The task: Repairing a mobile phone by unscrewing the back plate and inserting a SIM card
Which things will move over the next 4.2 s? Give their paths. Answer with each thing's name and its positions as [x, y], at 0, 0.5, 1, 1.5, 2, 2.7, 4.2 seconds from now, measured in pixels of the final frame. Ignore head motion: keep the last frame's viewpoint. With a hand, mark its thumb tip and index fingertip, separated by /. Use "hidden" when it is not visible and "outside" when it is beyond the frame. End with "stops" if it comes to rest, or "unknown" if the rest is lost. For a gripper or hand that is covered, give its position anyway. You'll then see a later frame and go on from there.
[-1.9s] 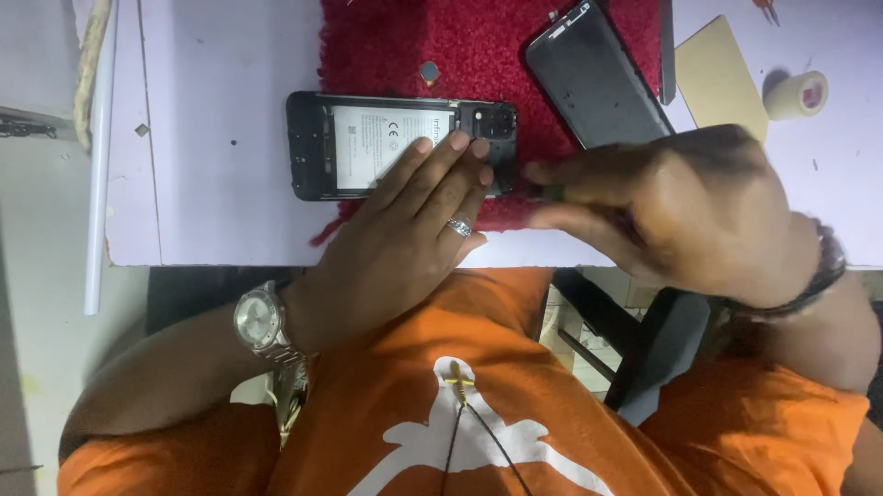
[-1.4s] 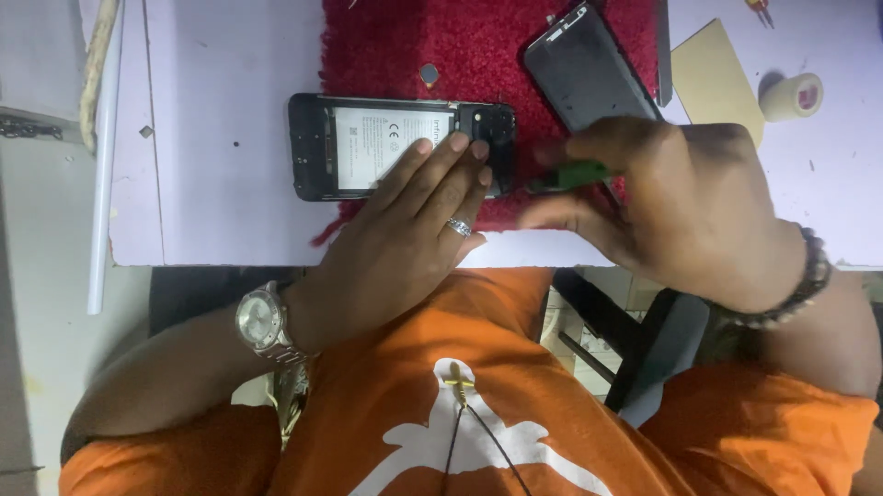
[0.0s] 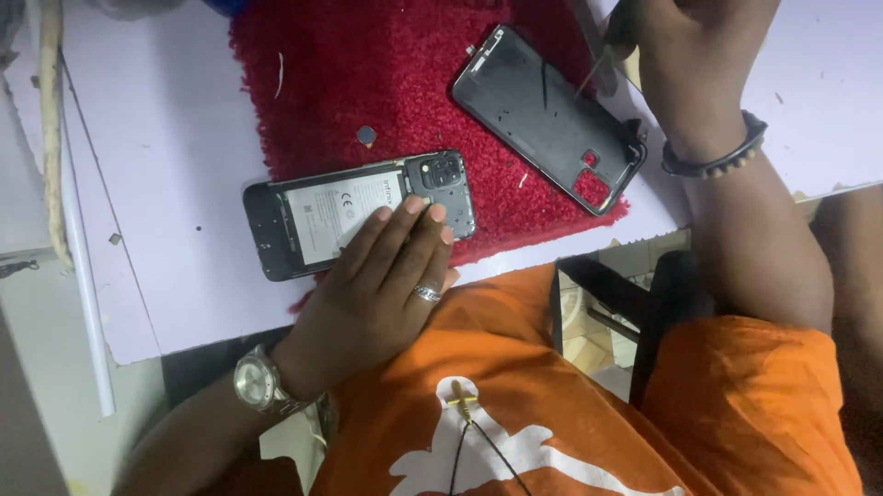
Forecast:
green-handled precision screwdriver: [618, 30] [606, 30] [611, 37] [529, 54] [525, 62] [506, 136] [520, 139]
right hand: outside/[643, 15] outside/[627, 6] outside [516, 27]/outside [470, 51]/outside [501, 160]/[479, 135] [473, 160]/[475, 128]

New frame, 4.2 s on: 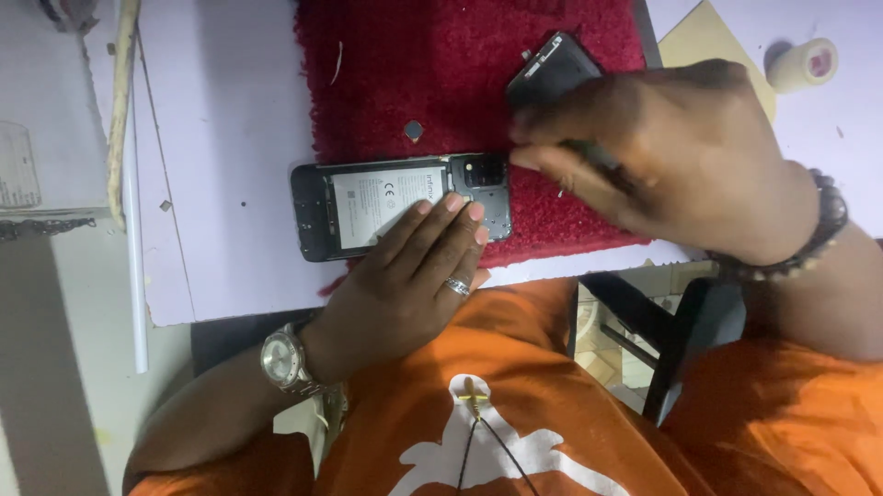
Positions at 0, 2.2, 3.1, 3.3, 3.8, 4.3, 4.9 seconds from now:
green-handled precision screwdriver: [573, 147] [609, 48] [583, 99] [569, 101] [569, 100] [591, 181] [595, 177]
left hand: [492, 274]/[485, 229] [490, 275]/[486, 234] [493, 273]/[485, 231] [494, 274]/[486, 230] [498, 281]/[482, 235] [492, 232]/[466, 235] [474, 213]/[473, 243]
right hand: [523, 163]/[528, 131] outside/[622, 17] [551, 107]/[689, 7] [537, 116]/[650, 34] [536, 117]/[648, 35] [538, 203]/[689, 120] [551, 195]/[708, 125]

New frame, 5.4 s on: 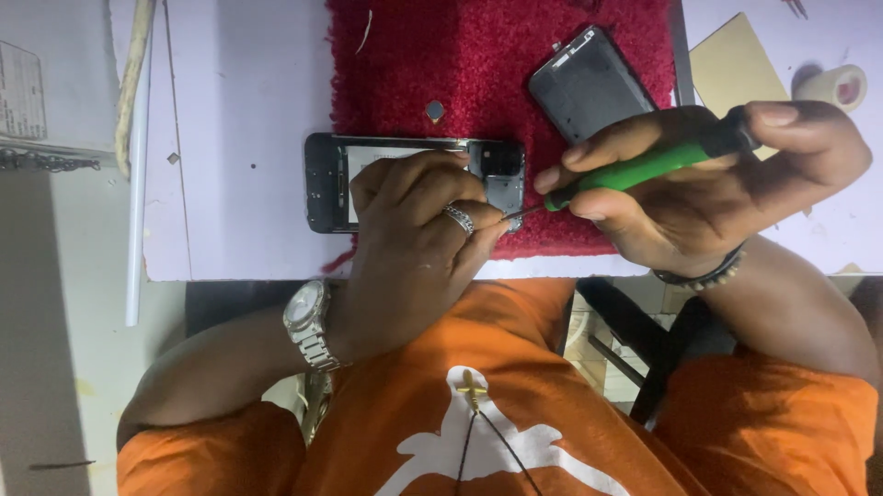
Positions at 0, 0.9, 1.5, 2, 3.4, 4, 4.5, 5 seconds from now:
green-handled precision screwdriver: [624, 174] [597, 146] [577, 165] [562, 181] hidden hidden [687, 45] [632, 146]
left hand: [514, 216]/[490, 224] [493, 240]/[468, 175] [502, 237]/[485, 166] [502, 237]/[486, 166] [502, 237]/[494, 166] [502, 235]/[494, 169] [505, 239]/[497, 167] [510, 230]/[489, 209]
right hand: [571, 194]/[748, 128] [554, 154]/[634, 103] [545, 212]/[541, 201] [540, 213]/[492, 150] unknown

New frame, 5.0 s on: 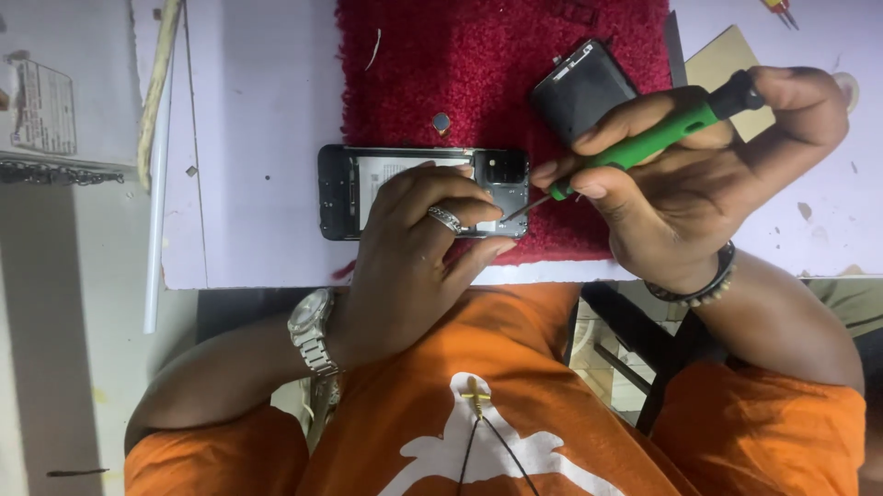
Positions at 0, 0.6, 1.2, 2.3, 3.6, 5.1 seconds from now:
green-handled precision screwdriver: [628, 153] [611, 168] [609, 172] [612, 140] [591, 178] [647, 60]
left hand: [514, 235]/[494, 215] [503, 222]/[487, 226] [503, 227]/[495, 206] [518, 240]/[496, 207] [499, 297]/[500, 211] [501, 277]/[504, 212]
right hand: [575, 168]/[751, 93] [561, 182]/[736, 113] [549, 183]/[726, 124] [576, 129]/[709, 89] [550, 217]/[591, 156] [631, 20]/[665, 25]

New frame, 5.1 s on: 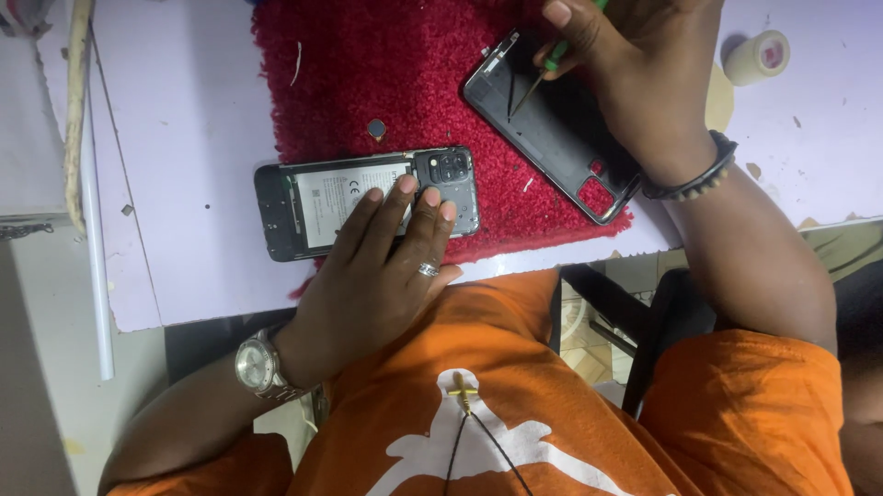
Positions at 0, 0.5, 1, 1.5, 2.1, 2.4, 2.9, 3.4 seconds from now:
green-handled precision screwdriver: [570, 37] [570, 38] [553, 72] [542, 75] [534, 77] [534, 78] [539, 124] [513, 147]
left hand: [463, 272]/[453, 207] [462, 273]/[451, 206] [466, 272]/[447, 202] [464, 271]/[453, 206] [464, 274]/[453, 208] [464, 272]/[451, 206] [465, 269]/[434, 205] [464, 270]/[431, 215]
right hand: outside/[581, 0] [550, 2]/outside [535, 53]/outside [507, 77]/outside [492, 84]/[607, 3] [493, 85]/[604, 15] [494, 127]/[608, 47] [470, 170]/[567, 89]

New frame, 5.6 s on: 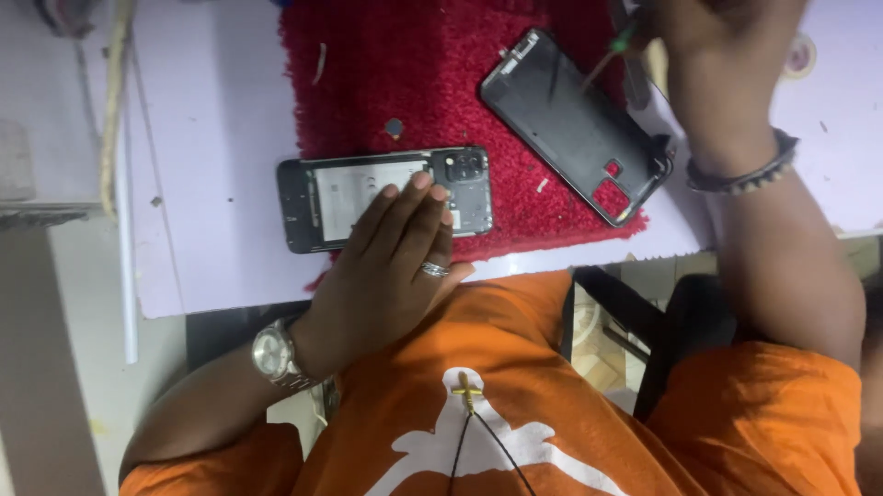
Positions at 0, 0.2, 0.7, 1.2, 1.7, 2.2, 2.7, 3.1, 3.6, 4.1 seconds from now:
green-handled precision screwdriver: [631, 30] [593, 55] [591, 55] [624, 48] [588, 80] [488, 143] [478, 151] [474, 155] [501, 199] [580, 102]
left hand: [475, 266]/[445, 223] [475, 262]/[443, 219] [476, 264]/[444, 215] [480, 266]/[450, 213] [445, 227]/[410, 216] [466, 256]/[429, 238] [452, 242]/[429, 245] [447, 244]/[431, 245] [460, 260]/[433, 235] [483, 267]/[442, 221]
right hand: outside/[662, 2] [587, 7]/[612, 21] [572, 11]/[614, 15] outside [550, 90]/[585, 67] [450, 164]/[560, 44] [440, 175]/[538, 70] [437, 180]/[530, 85] [497, 197]/[456, 225] [545, 106]/[683, 38]

